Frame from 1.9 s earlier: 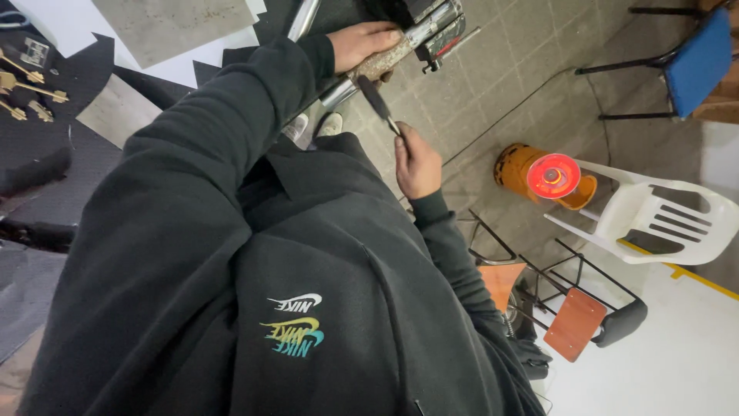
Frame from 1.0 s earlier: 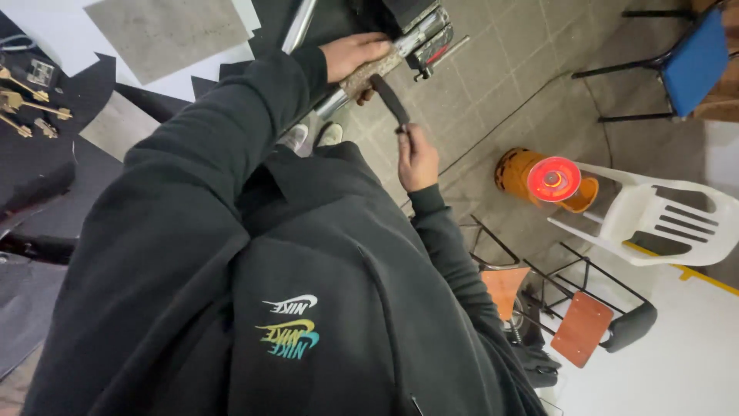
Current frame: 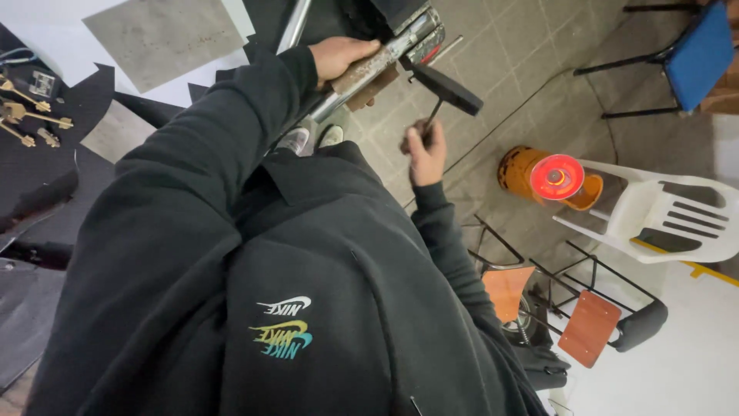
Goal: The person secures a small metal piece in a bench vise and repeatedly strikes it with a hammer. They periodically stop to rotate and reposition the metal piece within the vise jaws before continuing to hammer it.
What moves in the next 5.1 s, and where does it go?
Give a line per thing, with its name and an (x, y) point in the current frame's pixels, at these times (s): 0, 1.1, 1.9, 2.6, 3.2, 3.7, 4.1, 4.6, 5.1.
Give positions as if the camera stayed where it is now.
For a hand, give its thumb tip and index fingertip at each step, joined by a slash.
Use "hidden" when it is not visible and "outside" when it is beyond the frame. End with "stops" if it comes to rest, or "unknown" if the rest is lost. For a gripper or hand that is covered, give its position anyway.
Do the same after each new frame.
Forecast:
black-headed hammer: (443, 95) (410, 44) (408, 39) (401, 35) (436, 89) (448, 93) (448, 97) (447, 99) (417, 110)
curved rusty metal sheet piece: (363, 76) (365, 83) (357, 87) (353, 82) (317, 128) (303, 120) (291, 112) (300, 119) (345, 99)
left hand: (375, 47)/(384, 66) (361, 115)/(350, 72) (359, 115)/(349, 87) (353, 110)/(338, 75) (313, 150)/(302, 114) (307, 129)/(299, 76) (312, 111)/(304, 66) (323, 124)/(316, 82) (366, 91)/(363, 60)
right hand: (412, 129)/(415, 128) (377, 85)/(370, 90) (371, 84)/(367, 87) (369, 83)/(368, 86) (426, 130)/(415, 123) (435, 134)/(425, 127) (434, 137)/(426, 130) (434, 140)/(427, 132) (409, 146)/(410, 141)

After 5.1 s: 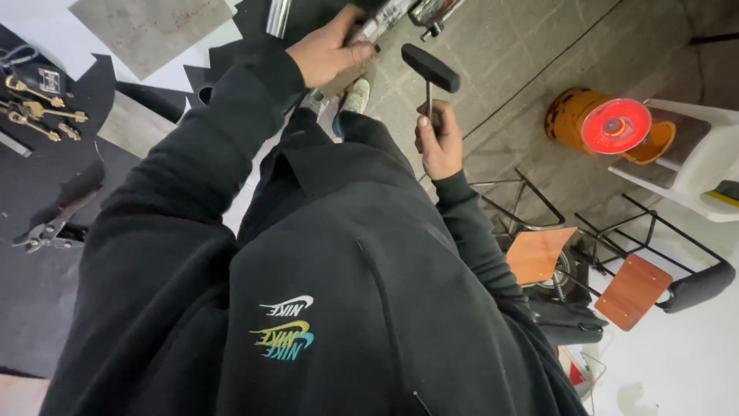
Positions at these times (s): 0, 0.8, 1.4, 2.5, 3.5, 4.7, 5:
black-headed hammer: (430, 74) (426, 55) (456, 78) (418, 103) (427, 87) (388, 85) (379, 74)
curved rusty metal sheet piece: (349, 67) (352, 59) (350, 49) (351, 46) (364, 45) (372, 36) (363, 26)
left hand: (370, 56)/(367, 18) (371, 23)/(378, 16) (358, 6)/outside (366, 13)/(374, 6) outside outside outside
right hand: (421, 118)/(423, 111) (420, 100)/(417, 87) (444, 114)/(444, 88) (419, 126)/(416, 111) (423, 123)/(420, 100) (398, 120)/(398, 106) (393, 118)/(397, 101)

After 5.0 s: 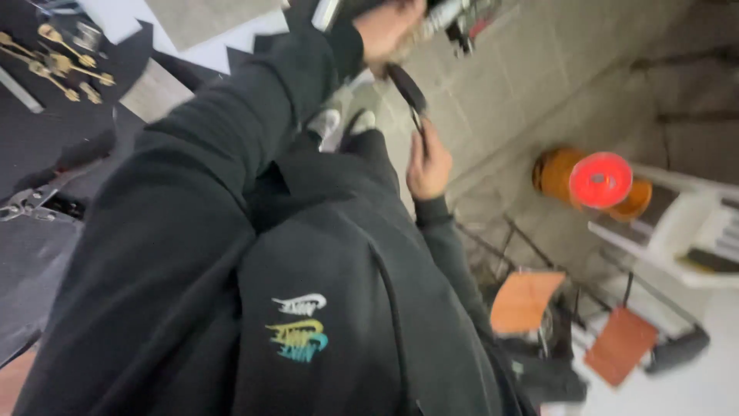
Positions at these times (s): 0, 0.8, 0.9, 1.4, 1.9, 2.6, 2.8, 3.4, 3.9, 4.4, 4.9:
black-headed hammer: (409, 94) (412, 121) (413, 124) (440, 113) (442, 114) (441, 91) (423, 80) (454, 109) (467, 113) (476, 107) (468, 100)
curved rusty metal sheet piece: (396, 51) (407, 63) (405, 49) (408, 45) (400, 49) (398, 59) (396, 48) (400, 60) (398, 59) (403, 60) (396, 57)
left hand: (426, 14)/(429, 30) (429, 4)/(433, 21) (428, 11)/(430, 32) (430, 1)/(434, 32) (422, 14)/(429, 18) (422, 8)/(425, 13) (423, 11)/(426, 19) (417, 21)/(416, 29) (417, 26)/(423, 29) (420, 24)/(419, 45) (420, 24)/(420, 37)
right hand: (418, 134)/(423, 120) (419, 155)/(418, 143) (415, 145)/(422, 129) (431, 136)/(425, 132) (434, 136)/(434, 127) (438, 130)/(438, 112) (431, 120)/(436, 107) (443, 132)/(441, 115) (453, 132)/(449, 118) (458, 126)/(453, 112) (453, 123)/(449, 107)

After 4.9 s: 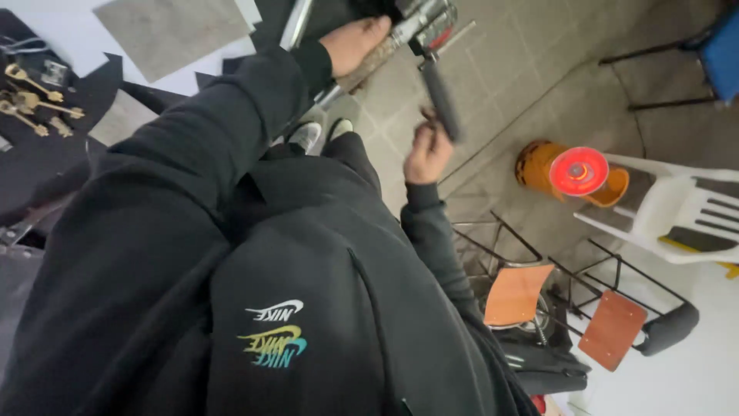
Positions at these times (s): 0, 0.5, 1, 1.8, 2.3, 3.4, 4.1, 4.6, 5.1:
black-headed hammer: (440, 104) (450, 93) (446, 115) (409, 90) (419, 131) (406, 129) (381, 120) (376, 104) (380, 106)
curved rusty metal sheet piece: (366, 66) (370, 65) (369, 66) (369, 67) (371, 66) (374, 58) (374, 64) (378, 54) (375, 62)
left hand: (387, 33)/(388, 44) (388, 28)/(391, 42) (388, 23)/(390, 54) (388, 35)/(392, 47) (394, 26)/(394, 46) (396, 23)/(395, 40) (392, 22)/(388, 31) (394, 24)/(389, 20) (394, 27)/(387, 23)
right hand: (427, 127)/(422, 112) (434, 131)/(426, 116) (426, 135)/(414, 127) (402, 127)/(395, 135) (404, 142)/(394, 141) (394, 141)/(387, 144) (388, 149)/(385, 149) (390, 138)/(387, 141) (386, 138)/(384, 143)

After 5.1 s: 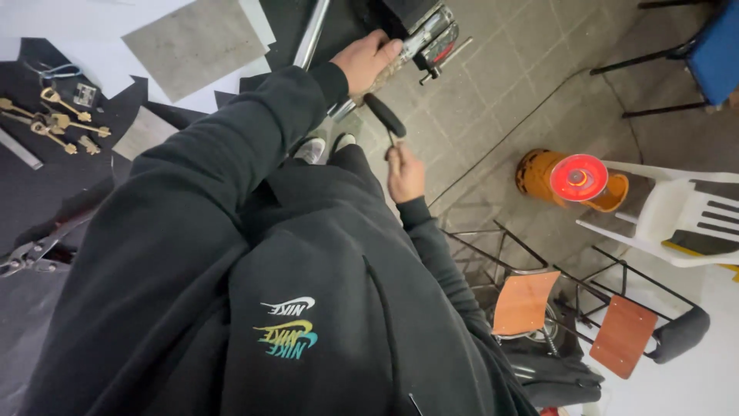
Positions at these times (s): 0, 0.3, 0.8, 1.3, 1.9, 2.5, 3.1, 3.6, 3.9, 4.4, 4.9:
black-headed hammer: (386, 119) (393, 115) (393, 105) (404, 99) (442, 108) (441, 99) (429, 112) (375, 129) (381, 126) (373, 134) (373, 135)
left hand: (399, 45)/(392, 42) (399, 41)/(393, 35) (398, 44)/(393, 36) (398, 45)/(393, 38) (390, 43)/(384, 41) (394, 55)/(387, 45) (399, 36)/(401, 65) (398, 45)/(399, 65) (394, 49)/(393, 65) (396, 49)/(399, 65) (393, 43)/(400, 75)
right hand: (392, 150)/(390, 155) (400, 146)/(396, 151) (399, 138)/(398, 144) (403, 131)/(404, 133) (428, 133)/(416, 143) (424, 126)/(412, 138) (418, 139)/(406, 142) (384, 155)/(387, 158) (390, 156)/(390, 159) (381, 153)/(383, 158) (381, 157)/(381, 155)

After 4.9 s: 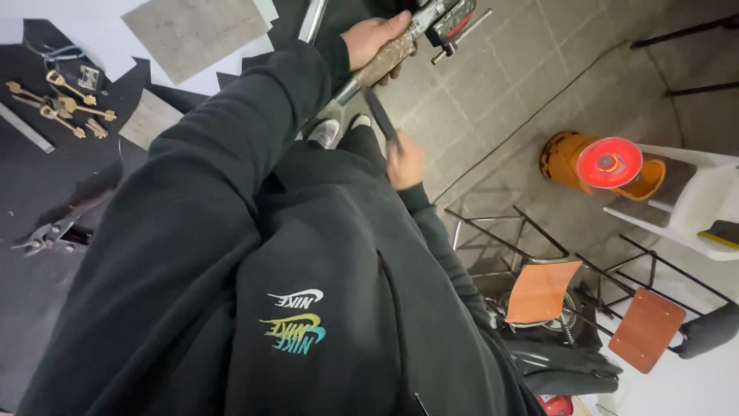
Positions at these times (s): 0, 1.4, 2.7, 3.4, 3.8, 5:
black-headed hammer: (382, 119) (424, 117) (393, 91) (421, 66) (459, 85) (399, 79)
curved rusty metal sheet piece: (385, 61) (383, 54) (371, 52) (372, 47) (372, 58) (374, 51)
left hand: (403, 18)/(411, 54) (399, 23)/(402, 44) (388, 21)/(389, 49) (387, 22)/(392, 34) (392, 14)/(393, 37) (396, 18)/(393, 31)
right hand: (391, 142)/(391, 139) (412, 131)/(403, 143) (396, 120)/(400, 125) (414, 106)/(413, 114) (443, 112)/(432, 123) (398, 109)/(404, 117)

